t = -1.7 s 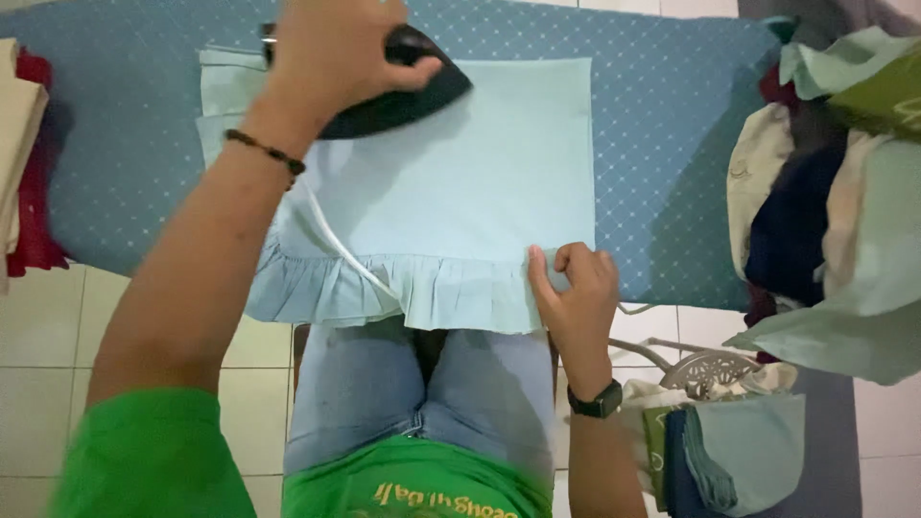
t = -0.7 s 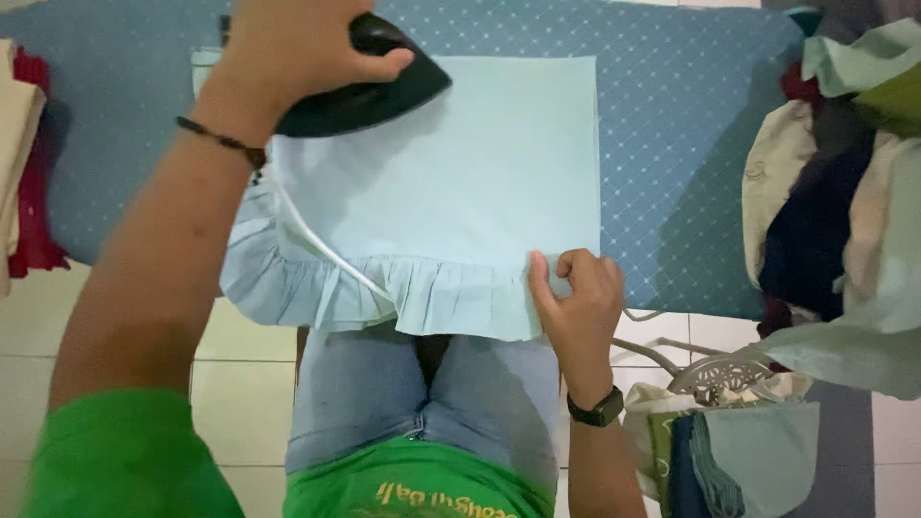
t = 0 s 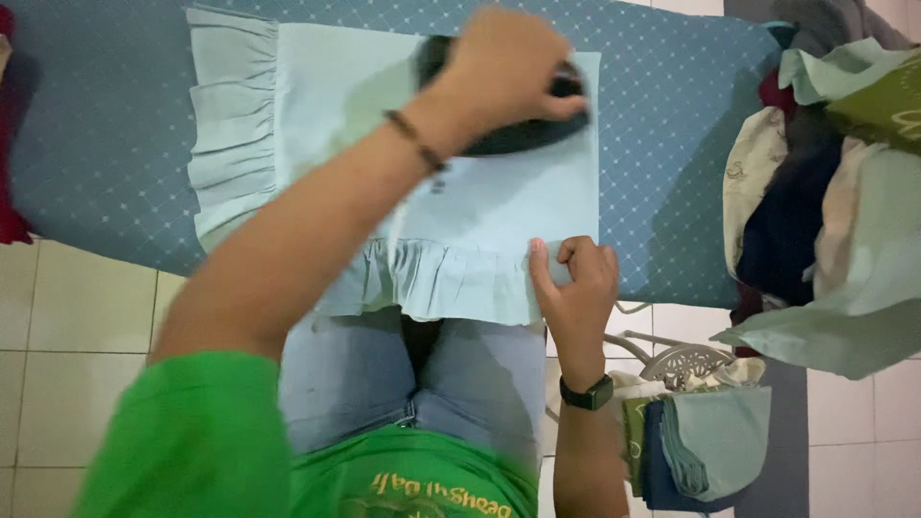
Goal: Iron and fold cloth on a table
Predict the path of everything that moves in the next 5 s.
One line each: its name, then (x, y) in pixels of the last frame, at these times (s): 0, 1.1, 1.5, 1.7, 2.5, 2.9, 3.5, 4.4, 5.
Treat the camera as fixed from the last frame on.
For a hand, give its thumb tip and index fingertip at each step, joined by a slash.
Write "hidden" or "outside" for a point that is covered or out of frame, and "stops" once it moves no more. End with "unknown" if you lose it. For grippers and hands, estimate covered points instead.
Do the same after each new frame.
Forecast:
black clothes iron: (501, 95) (384, 138) (502, 149) (548, 149) (543, 181) (370, 171) (540, 210) (538, 156) (376, 110)
left hand: (581, 102)/(531, 78) (465, 141)/(403, 121) (589, 159)/(542, 128) (635, 164)/(577, 142) (621, 200)/(586, 164) (446, 191)/(388, 161) (611, 242)/(581, 205) (617, 177)/(572, 144) (460, 111)/(395, 84)
right hand: (536, 245)/(559, 271) (538, 249)/(565, 268) (537, 261)/(552, 238) (542, 267)/(557, 240) (540, 277)/(570, 249) (555, 282)/(566, 252) (549, 291)/(563, 277) (516, 282)/(533, 255) (513, 278)/(530, 248)

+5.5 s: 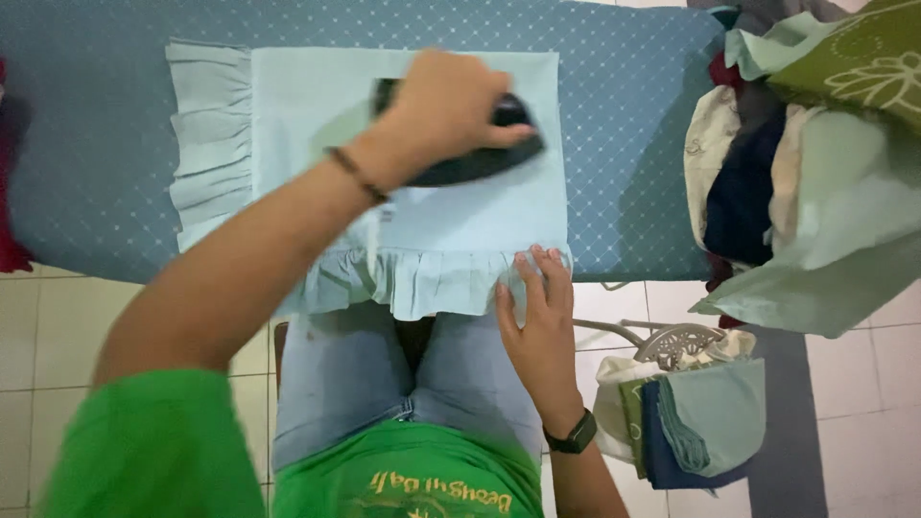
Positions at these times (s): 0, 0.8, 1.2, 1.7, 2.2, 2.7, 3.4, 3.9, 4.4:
black clothes iron: (455, 132) (505, 117) (358, 89) (495, 96) (361, 55) (458, 81) (509, 101) (396, 122) (482, 129)
left hand: (531, 133)/(480, 110) (580, 118)/(531, 93) (436, 72)/(368, 56) (570, 100)/(525, 67) (436, 31)/(387, 6) (535, 69)/(482, 49) (597, 103)/(542, 90) (475, 115)/(408, 104) (565, 129)/(514, 104)

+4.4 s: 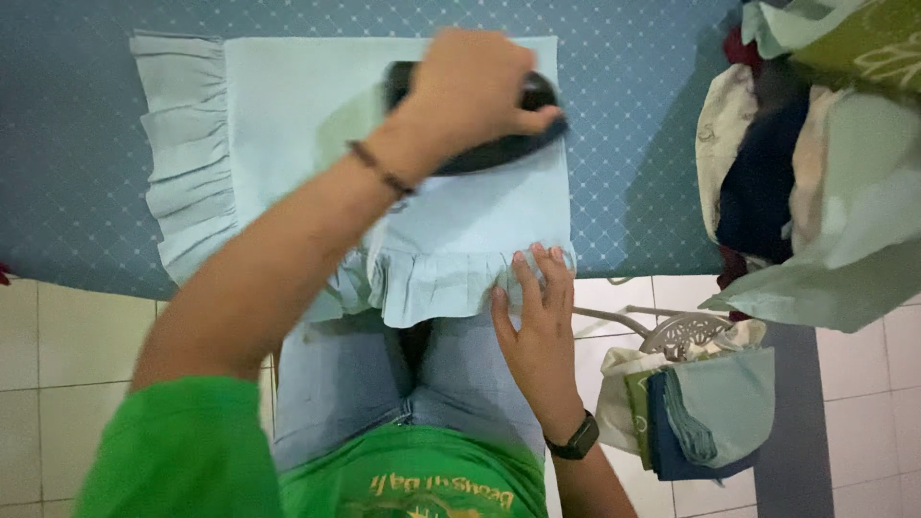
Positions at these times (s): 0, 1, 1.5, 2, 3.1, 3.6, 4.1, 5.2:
black clothes iron: (473, 118) (401, 157) (463, 166) (507, 171) (413, 178) (536, 166) (707, 31) (643, 97)
left hand: (562, 115)/(507, 89) (481, 153)/(411, 136) (547, 174)/(489, 149) (592, 176)/(548, 143) (472, 201)/(436, 160) (632, 163)/(564, 144) (692, 45)/(671, 39) (464, 261)/(483, 206)
right hand: (500, 291)/(514, 260) (498, 290)/(510, 257) (500, 290)/(512, 256) (497, 285)/(515, 256) (500, 283)/(514, 255) (494, 304)/(508, 261) (505, 335)/(509, 302) (521, 243)/(562, 225)

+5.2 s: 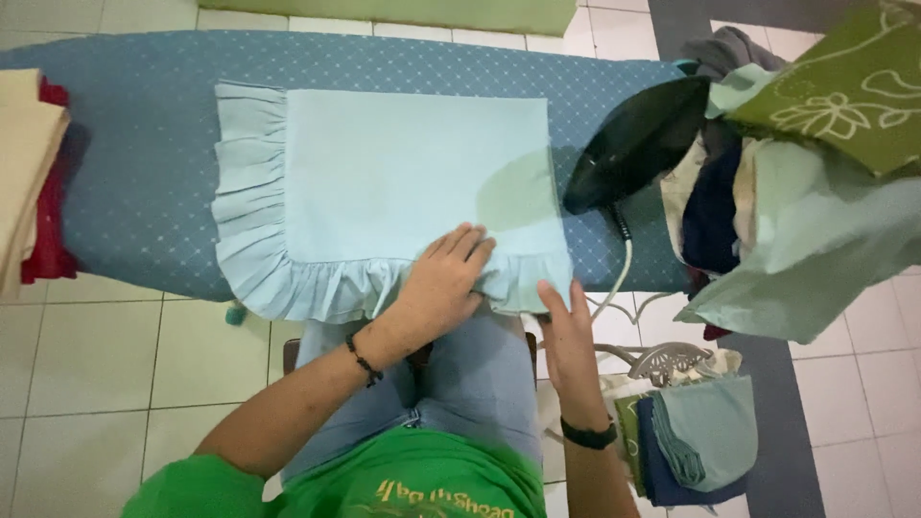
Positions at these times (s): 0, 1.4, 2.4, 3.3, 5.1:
light blue ruffled pillowcase: (389, 201) (152, 453) (353, 262) (313, 206) outside
left hand: (474, 293)/(492, 243) (33, 493)/outside (339, 342)/(366, 329) (296, 248)/(265, 274) outside
right hand: (530, 271)/(564, 259) (260, 411)/(265, 387) (514, 330)/(514, 334) (442, 169)/(462, 138) (448, 406)/(432, 366)

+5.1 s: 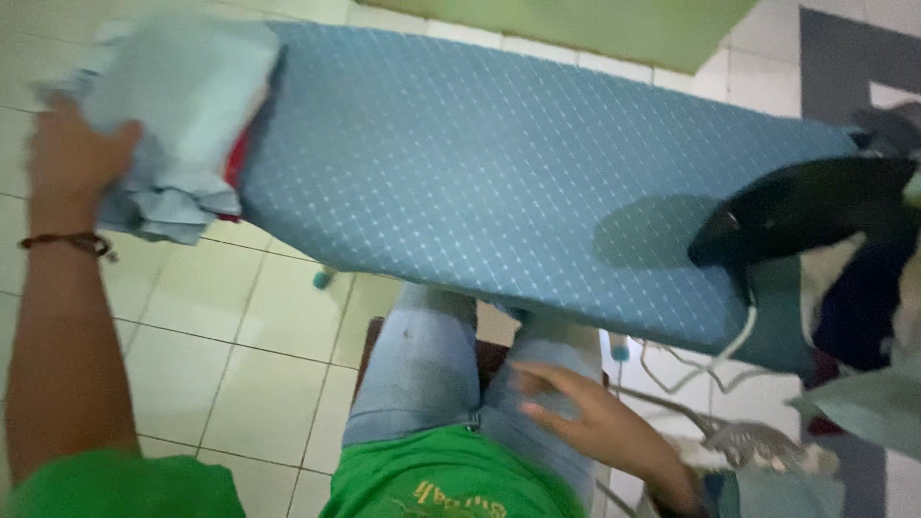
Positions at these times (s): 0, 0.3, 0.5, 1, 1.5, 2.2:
light blue ruffled pillowcase: (170, 122) (390, 142) stops
folded sage green cloth: (770, 496) (770, 496) (770, 496) (797, 515) outside (565, 356)
right hand: (528, 410)/(514, 368) (733, 482)/(729, 491) outside outside outside (690, 322)/(673, 337)

